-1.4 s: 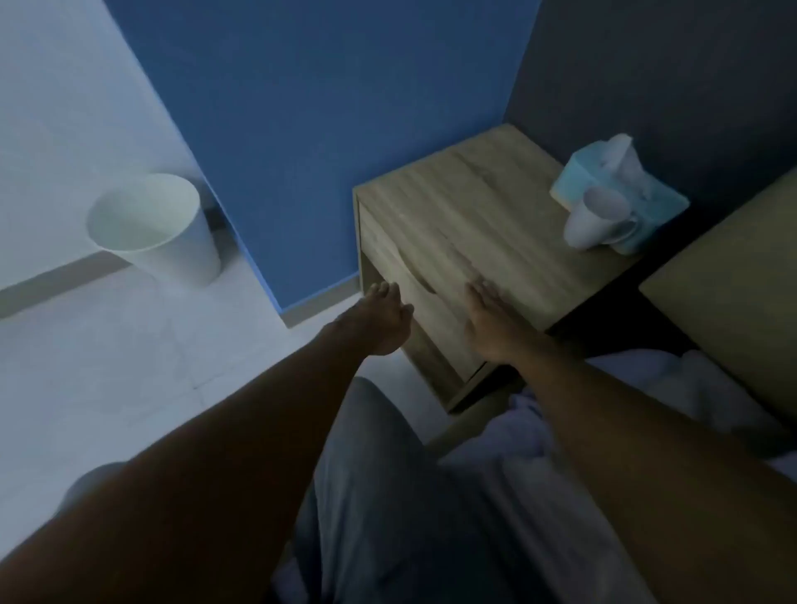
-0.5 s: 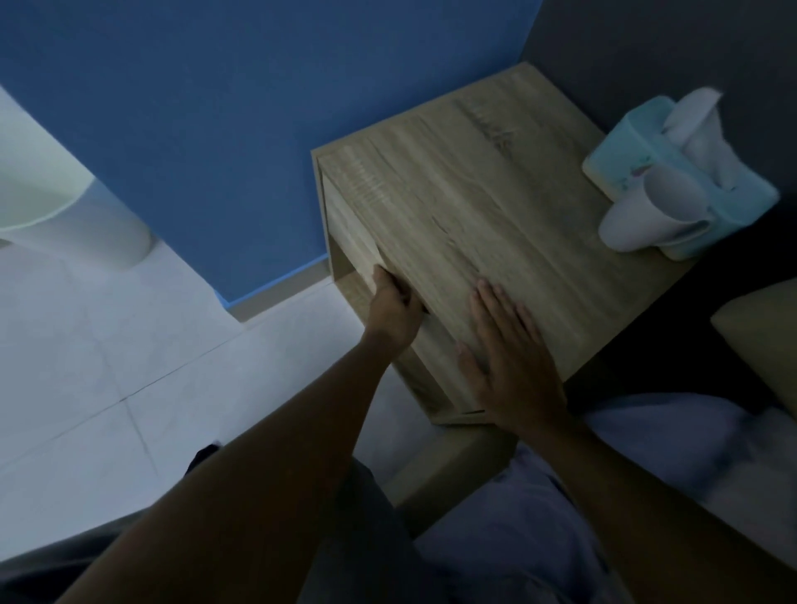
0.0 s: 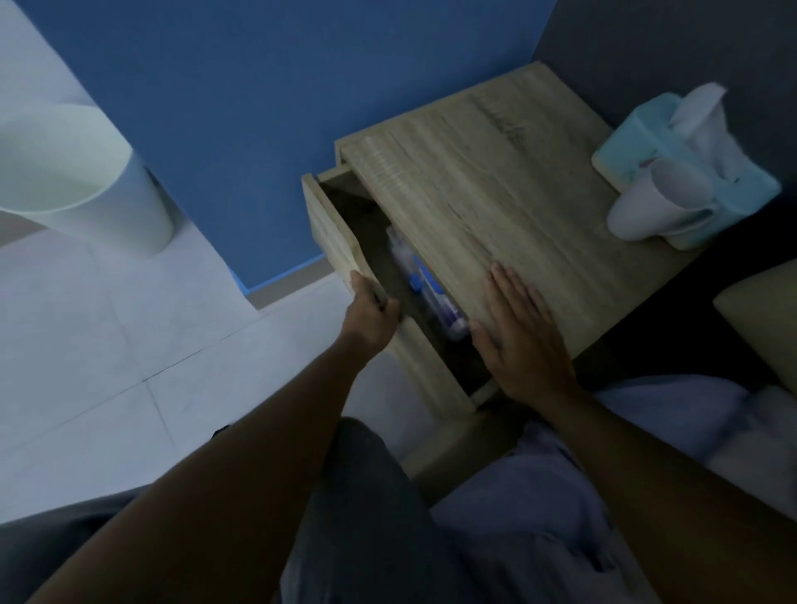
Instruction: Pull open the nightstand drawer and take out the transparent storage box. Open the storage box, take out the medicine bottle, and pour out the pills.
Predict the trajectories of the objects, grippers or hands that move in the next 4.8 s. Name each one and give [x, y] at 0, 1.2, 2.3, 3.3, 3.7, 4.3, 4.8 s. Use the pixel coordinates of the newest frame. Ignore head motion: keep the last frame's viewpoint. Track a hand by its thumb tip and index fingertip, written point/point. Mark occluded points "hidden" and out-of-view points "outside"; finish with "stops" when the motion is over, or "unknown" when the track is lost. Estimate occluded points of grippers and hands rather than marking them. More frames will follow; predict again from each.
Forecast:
wooden nightstand drawer: [389, 299] [381, 331] stops
transparent storage box with blue handle: [427, 284] [427, 284] [357, 307] [428, 153] [427, 136] [419, 131] [429, 131]
left hand: [394, 301]/[367, 271] [293, 313]/[271, 257] [327, 266]/[306, 240] [388, 97]/[355, 77] [377, 100]/[358, 128] [382, 182]/[381, 164] [389, 193]/[389, 109]
right hand: [477, 319]/[492, 271] [422, 370]/[435, 327] [393, 331]/[430, 317] [497, 158]/[507, 155] [463, 139]/[521, 104] [422, 198]/[470, 123] [550, 58]/[543, 36]

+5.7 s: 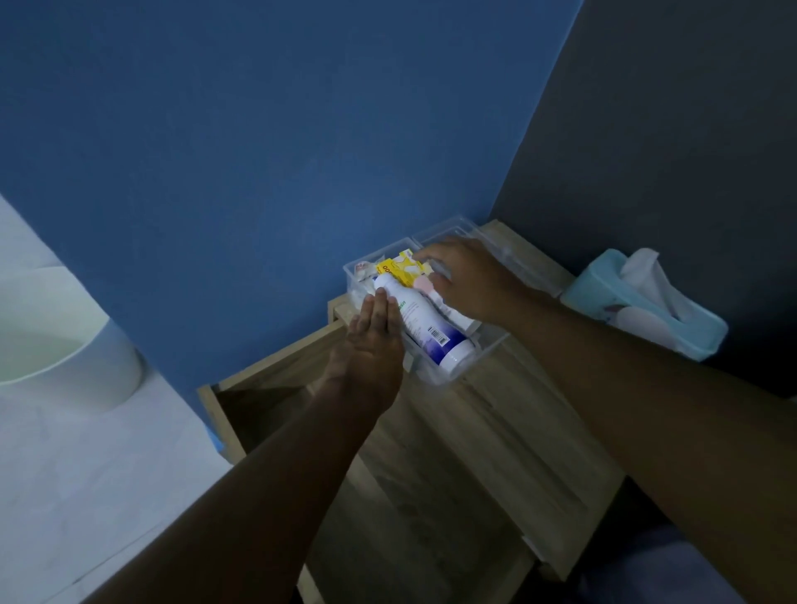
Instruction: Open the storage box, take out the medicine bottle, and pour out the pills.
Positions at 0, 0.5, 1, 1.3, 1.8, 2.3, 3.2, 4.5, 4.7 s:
small clear pill jar: hidden hidden [445, 282] [481, 314] [523, 410] [514, 417] [502, 426] [517, 423] [517, 424]
round pink jar cap: [423, 285] [423, 281] [439, 277] [474, 308] [566, 427] [632, 493] [599, 364] [557, 464] [559, 465]
left hand: [389, 349]/[389, 290] [391, 336]/[388, 288] [391, 361]/[391, 294] [429, 333]/[418, 310] [528, 408]/[550, 400] [574, 468]/[594, 442] [474, 436]/[498, 408] [534, 453]/[515, 394] [525, 471]/[504, 406]
right hand: [433, 274]/[417, 256] [421, 278]/[409, 279] [433, 291]/[423, 271] [474, 321]/[464, 290] [581, 438]/[545, 382] [673, 589]/[610, 423] [608, 400]/[583, 322] [552, 493]/[577, 432] [559, 482]/[578, 434]

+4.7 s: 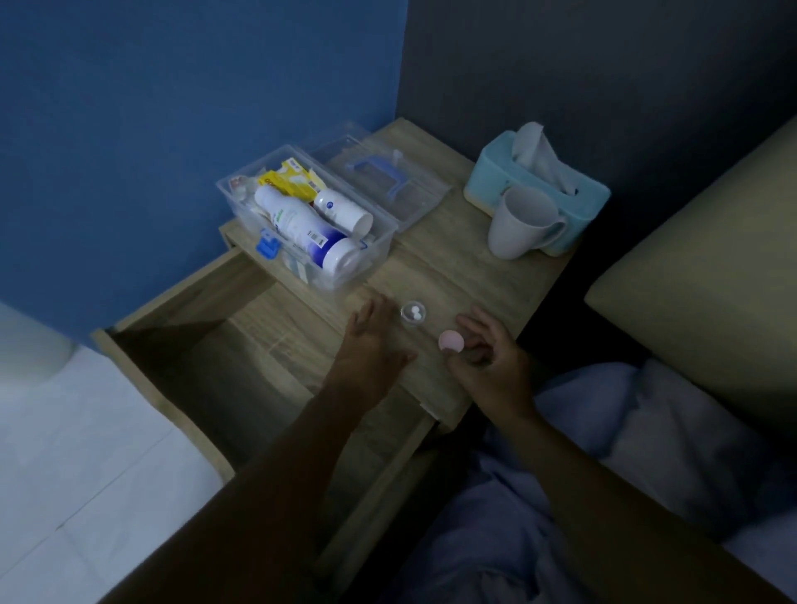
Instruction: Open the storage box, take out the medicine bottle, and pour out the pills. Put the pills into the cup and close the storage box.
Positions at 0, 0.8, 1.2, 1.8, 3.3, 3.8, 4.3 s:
white mug: [523, 223] [517, 221] [513, 222] [459, 251] [467, 266] stops
left hand: [415, 350]/[396, 298] [393, 364]/[388, 315] [395, 355]/[388, 313] [400, 360]/[390, 314] [263, 280]/[249, 197] [252, 284]/[256, 199] [246, 236]/[224, 143]
right hand: [445, 354]/[462, 311] [506, 248]/[543, 172] [517, 252]/[525, 180] [448, 282]/[475, 225] [394, 185]/[440, 191] [401, 130]/[436, 110] [315, 262]/[322, 224]

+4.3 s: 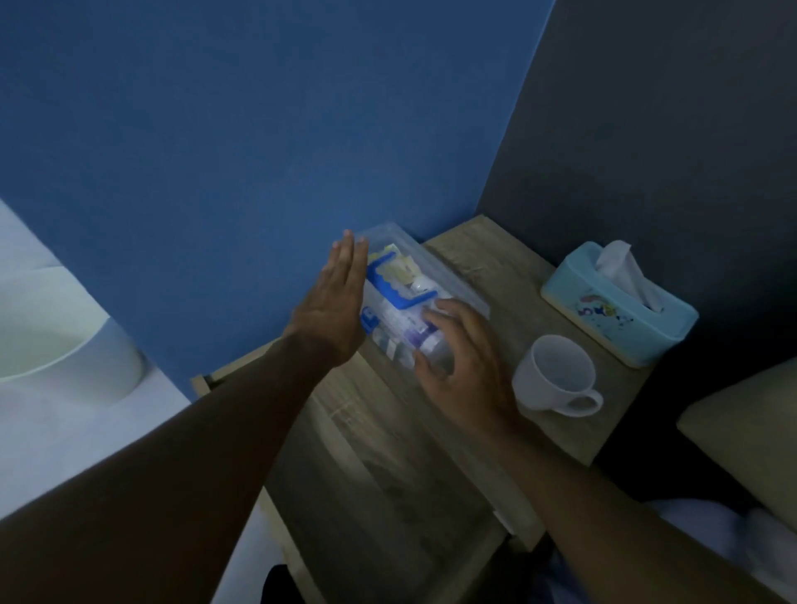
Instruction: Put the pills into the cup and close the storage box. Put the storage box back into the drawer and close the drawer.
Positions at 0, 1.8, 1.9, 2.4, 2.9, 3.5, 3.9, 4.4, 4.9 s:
transparent storage box with blue handle: [408, 296] [402, 296] [403, 296] [401, 295] [404, 302] [327, 397] [339, 455] [349, 458] [339, 477]
left hand: [352, 314]/[354, 236] [376, 324]/[360, 289] [379, 328]/[361, 293] [349, 272]/[329, 265] [360, 261]/[329, 255] [260, 329]/[241, 339] [289, 406]/[280, 406] [301, 418]/[293, 413] [283, 435]/[286, 403]
right hand: [415, 350]/[425, 315] [417, 360]/[426, 320] [418, 354]/[426, 320] [435, 313]/[466, 285] [430, 303]/[467, 303] [387, 412]/[428, 386] [401, 473]/[434, 450] [398, 479]/[429, 459] [405, 488]/[405, 458]

